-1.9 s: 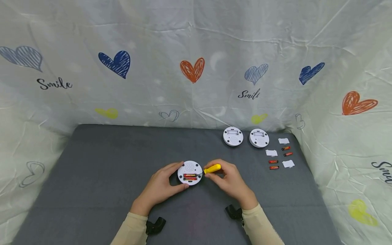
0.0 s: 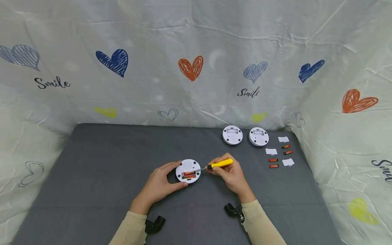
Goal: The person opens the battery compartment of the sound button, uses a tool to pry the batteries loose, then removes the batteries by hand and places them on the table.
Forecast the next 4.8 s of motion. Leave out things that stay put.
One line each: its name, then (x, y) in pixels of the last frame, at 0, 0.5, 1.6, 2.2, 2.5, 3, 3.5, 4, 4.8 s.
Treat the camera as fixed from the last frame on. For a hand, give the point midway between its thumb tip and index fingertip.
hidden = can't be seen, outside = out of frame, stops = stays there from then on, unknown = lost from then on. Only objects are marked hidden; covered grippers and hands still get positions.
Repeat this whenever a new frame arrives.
red and black battery: (189, 177) (189, 177) (193, 174) (193, 170) (194, 169) (193, 168) stops

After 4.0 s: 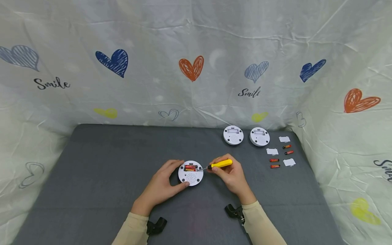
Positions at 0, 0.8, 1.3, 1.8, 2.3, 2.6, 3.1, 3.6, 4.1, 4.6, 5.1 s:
yellow-handled screwdriver: (216, 165) (215, 164) (213, 165) (213, 165) (216, 163) (216, 162) (217, 162) (220, 161) (228, 157) (236, 154) (240, 159)
right hand: (201, 165) (200, 165) (199, 165) (198, 165) (203, 162) (203, 162) (204, 161) (206, 159) (212, 153) (223, 146) (226, 150)

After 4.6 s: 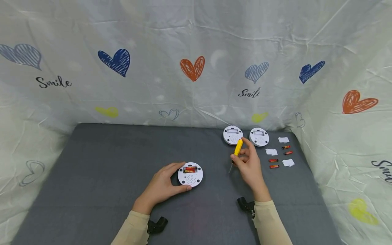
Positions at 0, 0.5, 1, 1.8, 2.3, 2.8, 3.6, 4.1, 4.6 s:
yellow-handled screwdriver: (236, 154) (240, 158) (240, 165) (240, 167) stops
red and black battery: (191, 168) (191, 168) (191, 168) (191, 168) (191, 168) (191, 168) (192, 168) (192, 168) (199, 170)
right hand: (223, 146) (225, 150) (224, 155) (225, 158) (224, 157) (216, 152) (184, 167) (185, 166) (189, 171)

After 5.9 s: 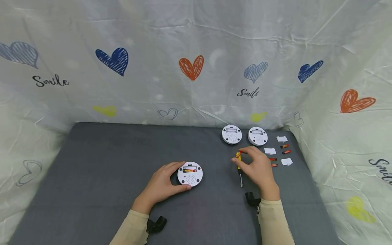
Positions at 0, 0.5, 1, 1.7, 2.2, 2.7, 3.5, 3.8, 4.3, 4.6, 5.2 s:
red and black battery: (238, 155) (281, 156) (293, 165) (293, 167) (293, 168) (295, 168) (290, 168) stops
right hand: (223, 155) (264, 154) (277, 163) (275, 166) (274, 166) (276, 165) (254, 142) (222, 144) (185, 159) (177, 165) (176, 169)

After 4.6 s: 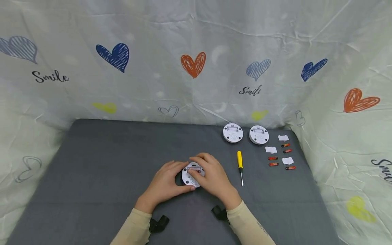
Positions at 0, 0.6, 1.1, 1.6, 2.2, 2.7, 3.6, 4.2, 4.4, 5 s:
red and black battery: (192, 170) (194, 172) (196, 172) hidden hidden (261, 150) (299, 171) (294, 172) stops
right hand: (178, 163) (176, 167) (178, 170) (181, 165) (201, 151) (246, 145) (281, 167) (279, 166) (278, 166) (274, 152)

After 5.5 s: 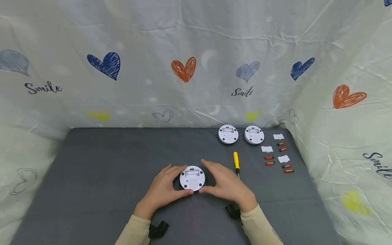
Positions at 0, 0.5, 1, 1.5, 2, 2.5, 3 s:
round white sound button: (192, 178) (193, 177) (195, 169) (198, 155) (198, 144) (198, 138) (198, 137)
left hand: (179, 177) (180, 175) (182, 167) (185, 153) (186, 142) (186, 136) (186, 135)
right hand: (190, 172) (185, 175) (187, 168) (190, 154) (191, 143) (191, 137) (191, 136)

